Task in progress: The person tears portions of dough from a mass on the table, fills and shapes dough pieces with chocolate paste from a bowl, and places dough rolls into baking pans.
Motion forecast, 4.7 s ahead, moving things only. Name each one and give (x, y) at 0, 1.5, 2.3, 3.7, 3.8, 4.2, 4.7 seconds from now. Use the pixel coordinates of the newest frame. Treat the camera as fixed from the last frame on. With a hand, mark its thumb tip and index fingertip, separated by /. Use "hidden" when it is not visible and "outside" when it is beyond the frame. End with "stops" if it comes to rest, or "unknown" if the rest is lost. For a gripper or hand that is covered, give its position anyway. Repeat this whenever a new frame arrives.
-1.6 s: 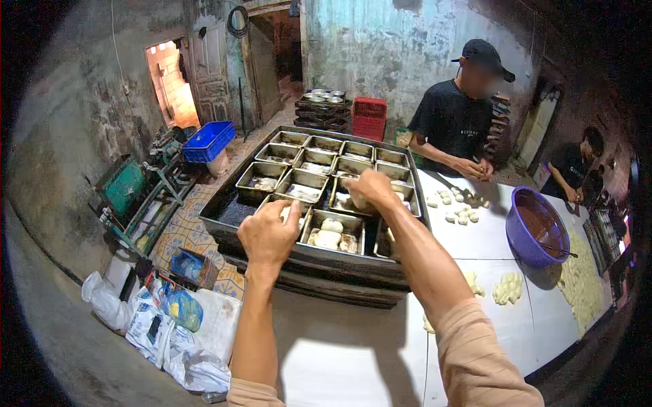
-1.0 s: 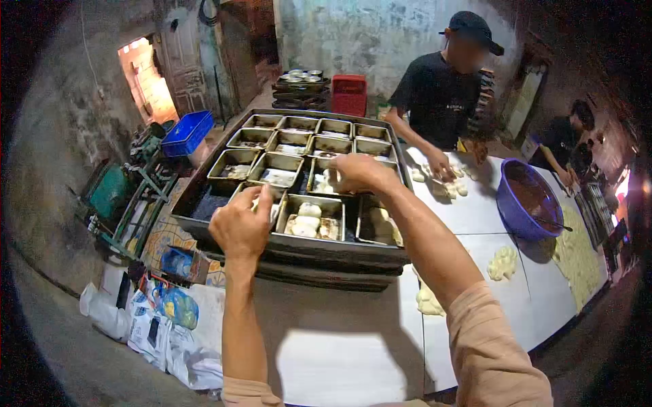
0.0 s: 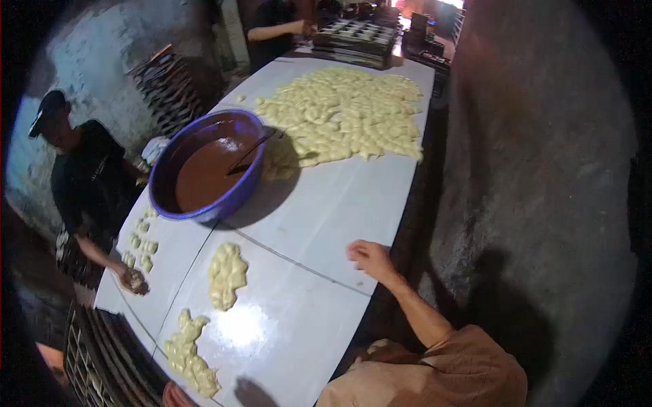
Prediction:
lumpy dough portion with a tail: hidden (403, 145) (359, 249) (257, 354) stops
left hand: (174, 392)/(169, 386) (400, 138)/(392, 149) (356, 256)/(346, 248) (369, 169)/(364, 173) (370, 157)/(362, 160) (358, 138)/(349, 130) (367, 138)/(358, 137)
right hand: (349, 251)/(347, 250) (404, 139)/(410, 138) (365, 244)/(364, 240) (394, 158)/(394, 163) (390, 155)/(391, 159) (371, 145)/(378, 142) (377, 149)/(378, 148)

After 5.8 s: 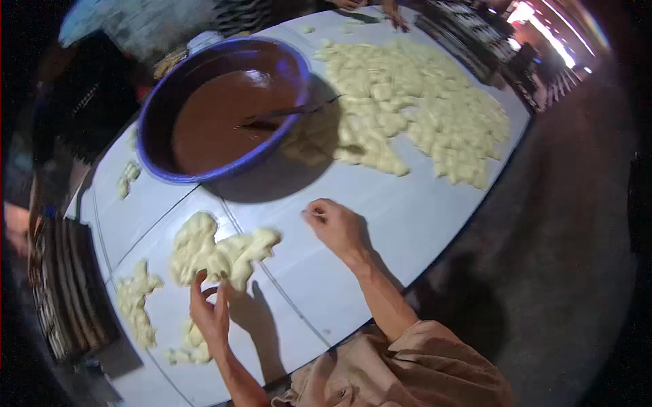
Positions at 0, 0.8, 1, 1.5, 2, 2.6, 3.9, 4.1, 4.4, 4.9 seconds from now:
oblong dough portion: (382, 155) (382, 168) (376, 253) (193, 384) (186, 384) (193, 378) stops
small filled dough roll: hidden hidden hidden hidden hidden (182, 389) (176, 383) (181, 373) (205, 347) (192, 268)
left hand: (224, 282)/(204, 269) (373, 183)/(372, 173) (368, 269)/(369, 251) (198, 403)/(182, 400) (184, 402)/(167, 394) (201, 389)/(183, 376) (212, 383)/(182, 372) (211, 381)/(187, 363) (218, 350)/(197, 328) (257, 285)/(214, 253)
right hand: (308, 213)/(314, 206) (387, 179)/(390, 178) (379, 258)/(385, 247) (191, 392)/(190, 377) (199, 391)/(191, 378) (192, 383)/(190, 372) (187, 371)/(184, 361) (196, 363)/(191, 350) (219, 339)/(217, 325) (215, 237)/(213, 232)

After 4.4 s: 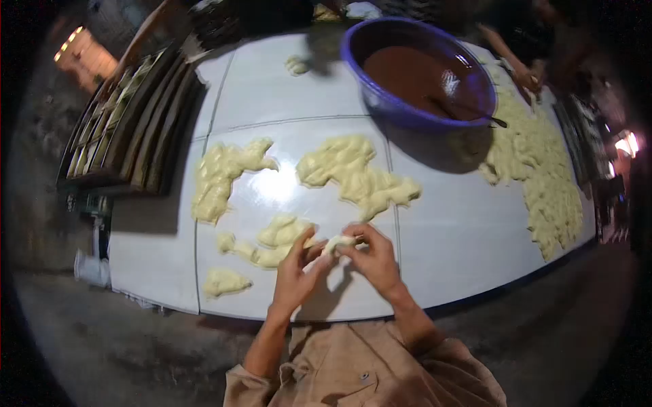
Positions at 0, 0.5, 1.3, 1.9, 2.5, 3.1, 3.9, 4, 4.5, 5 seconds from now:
small filled dough roll: (338, 244) (427, 173) (415, 101) (383, 184) (342, 212) (359, 228) (355, 256) stops
left hand: (328, 259)/(312, 228) (437, 211)/(405, 168) (367, 218)/(366, 209) (364, 184)/(377, 185) (333, 202)/(337, 198) (350, 225)/(359, 216) (251, 279)/(241, 268) (222, 285)/(212, 275) (216, 284)/(216, 269) (216, 283)/(216, 278)
right hand: (341, 247)/(345, 234) (449, 153)/(445, 149) (409, 96)/(409, 99) (399, 159)/(390, 159) (337, 211)/(335, 210) (354, 223)/(364, 217) (320, 263)/(324, 253) (270, 279)/(272, 269) (220, 280)/(218, 267) (229, 284)/(229, 281)

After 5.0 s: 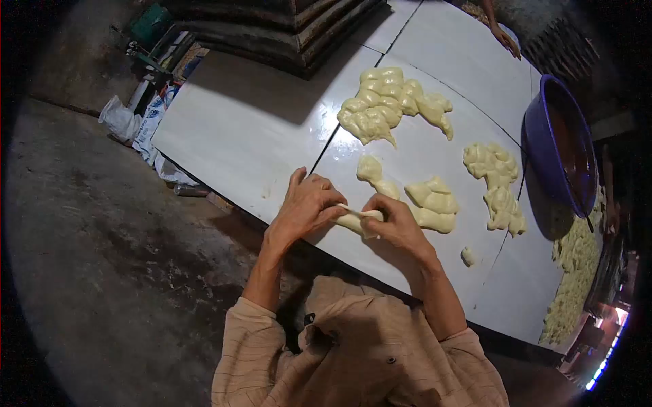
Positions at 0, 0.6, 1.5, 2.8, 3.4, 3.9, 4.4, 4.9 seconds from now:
oblong dough portion: (343, 217) (332, 205) (339, 212) stops
small filled dough roll: (371, 220) (382, 223) (455, 229) (568, 168) (584, 184) (541, 216) (517, 200) (525, 222)
left hand: (341, 211)/(340, 204) (367, 237)/(371, 213) (459, 254)/(448, 222) (529, 219)/(526, 204) (541, 219)/(535, 211) (533, 206)/(530, 207) (523, 198)/(516, 193) (528, 214)/(524, 209)
right hand: (367, 222)/(365, 217) (381, 230)/(382, 209) (466, 232)/(455, 217) (569, 169)/(566, 167) (589, 174)/(583, 175) (558, 213)/(554, 206) (515, 207)/(516, 202) (525, 222)/(533, 217)

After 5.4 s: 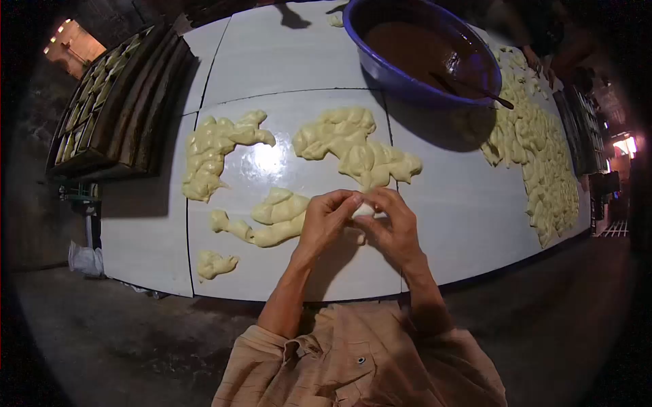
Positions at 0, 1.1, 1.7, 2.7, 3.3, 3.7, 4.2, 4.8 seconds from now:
small filled dough roll: (364, 210) (359, 241) stops
small filled dough roll: hidden hidden (214, 265) (220, 257) (277, 226) (384, 196) (431, 72) (435, 83)
left hand: (358, 197)/(361, 196) (202, 273)/(178, 260) (207, 274)/(173, 252) (218, 267)/(209, 252) (264, 238)/(263, 231) (387, 210)/(370, 152) (378, 170)/(372, 153) (408, 126)/(411, 124)
right hand: (364, 207)/(368, 198) (212, 276)/(201, 258) (202, 258)/(205, 251) (220, 259)/(215, 253) (271, 229)/(273, 225) (382, 193)/(378, 181) (430, 70)/(427, 69) (433, 61)/(429, 60)

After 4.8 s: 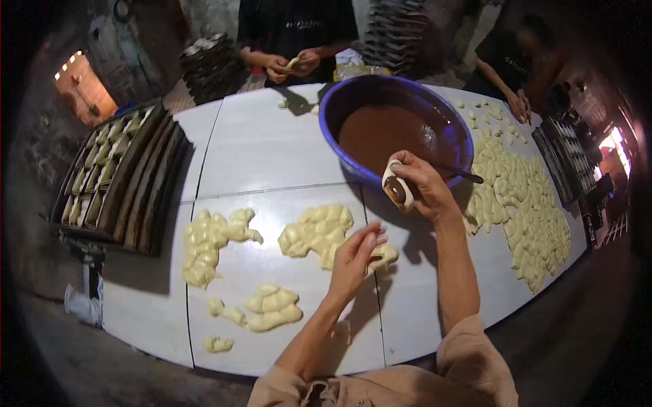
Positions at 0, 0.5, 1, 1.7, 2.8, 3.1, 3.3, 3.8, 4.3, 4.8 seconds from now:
small filled dough roll: (341, 339) (341, 339) (341, 339) (341, 339) (294, 333) (125, 288) (58, 235) hidden hidden hidden
small filled dough roll: (342, 328) (342, 328) (342, 328) (342, 328) (292, 327) (120, 279) (56, 228) hidden hidden hidden
small filled dough roll: (397, 188) (343, 265) (325, 282) (342, 301) (294, 318) (120, 268) (55, 220) (79, 178) (65, 187) hidden
left hand: (373, 234)/(379, 226) (329, 264)/(329, 257) (314, 272)/(317, 264) (337, 300)/(338, 298) (295, 331)/(282, 314) (121, 279)/(110, 265) (57, 228)/(51, 218) (77, 185)/(79, 176) (57, 194)/(55, 183) (158, 341)/(151, 329)
right hand: (395, 167)/(392, 165) (336, 277)/(336, 254) (324, 291)/(321, 276) (340, 295)/(344, 293) (297, 325)/(293, 315) (241, 285)/(241, 275) (246, 274)/(254, 261) (281, 272)/(292, 260) (278, 287)/(288, 277) (239, 335)/(238, 325)

